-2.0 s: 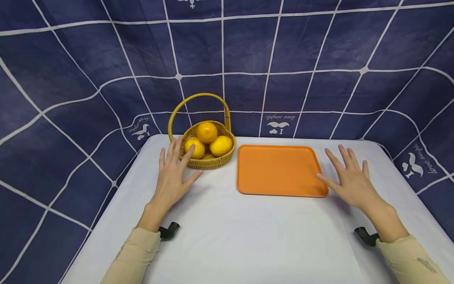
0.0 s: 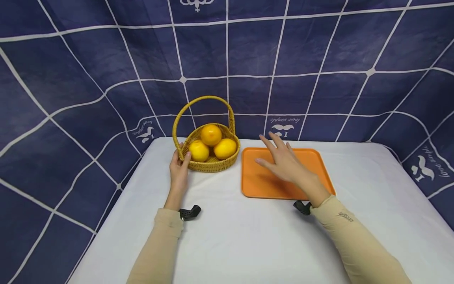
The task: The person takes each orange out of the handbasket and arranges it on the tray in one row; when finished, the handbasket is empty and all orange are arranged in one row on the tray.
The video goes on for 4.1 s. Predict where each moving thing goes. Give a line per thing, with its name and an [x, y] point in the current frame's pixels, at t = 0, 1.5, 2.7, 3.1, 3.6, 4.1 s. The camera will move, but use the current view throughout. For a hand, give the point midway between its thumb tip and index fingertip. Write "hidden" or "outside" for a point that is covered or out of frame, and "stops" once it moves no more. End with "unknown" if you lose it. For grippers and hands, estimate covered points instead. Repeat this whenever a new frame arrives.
orange: [211, 135] [210, 134] [247, 142] [248, 151] stops
right hand: [256, 148] [204, 130] [243, 142] [244, 153] [244, 151] [245, 148]

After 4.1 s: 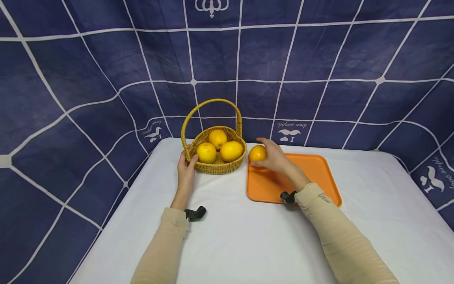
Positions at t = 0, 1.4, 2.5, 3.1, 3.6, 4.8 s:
orange: [206, 153] [205, 153] [204, 150] [213, 142] [235, 141] [278, 156]
right hand: [253, 151] [205, 144] [198, 148] [208, 140] [230, 139] [277, 149]

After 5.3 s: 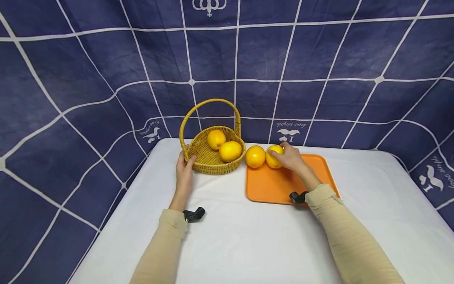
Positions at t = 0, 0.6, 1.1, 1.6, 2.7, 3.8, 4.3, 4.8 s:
orange: [230, 151] [230, 151] [230, 151] [230, 151] [226, 151] [233, 142] [255, 142] [288, 145]
right hand: [274, 149] [273, 143] [256, 137] [234, 137] [222, 151] [227, 142] [251, 142] [284, 145]

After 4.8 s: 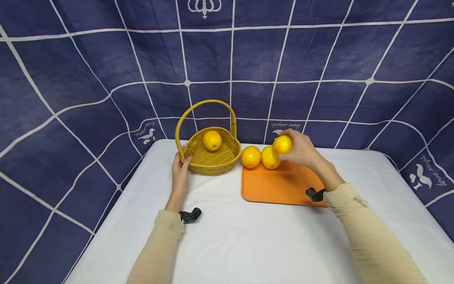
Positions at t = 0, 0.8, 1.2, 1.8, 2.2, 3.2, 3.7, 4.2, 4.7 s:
orange: [283, 145] [291, 159] stops
right hand: [279, 146] [287, 158] [288, 155] [287, 152] [287, 145] [247, 139] [224, 135] [211, 132] [205, 136]

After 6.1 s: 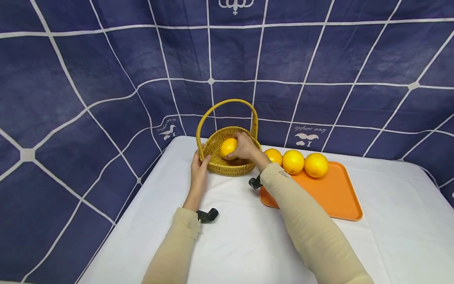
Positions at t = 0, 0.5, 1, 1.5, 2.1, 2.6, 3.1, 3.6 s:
orange: [230, 148] [236, 142] [252, 142] [284, 149] [333, 156] [351, 162] [341, 168] [342, 169]
right hand: [227, 147] [233, 141] [249, 141] [283, 148] [335, 154] [353, 161] [339, 168] [348, 165]

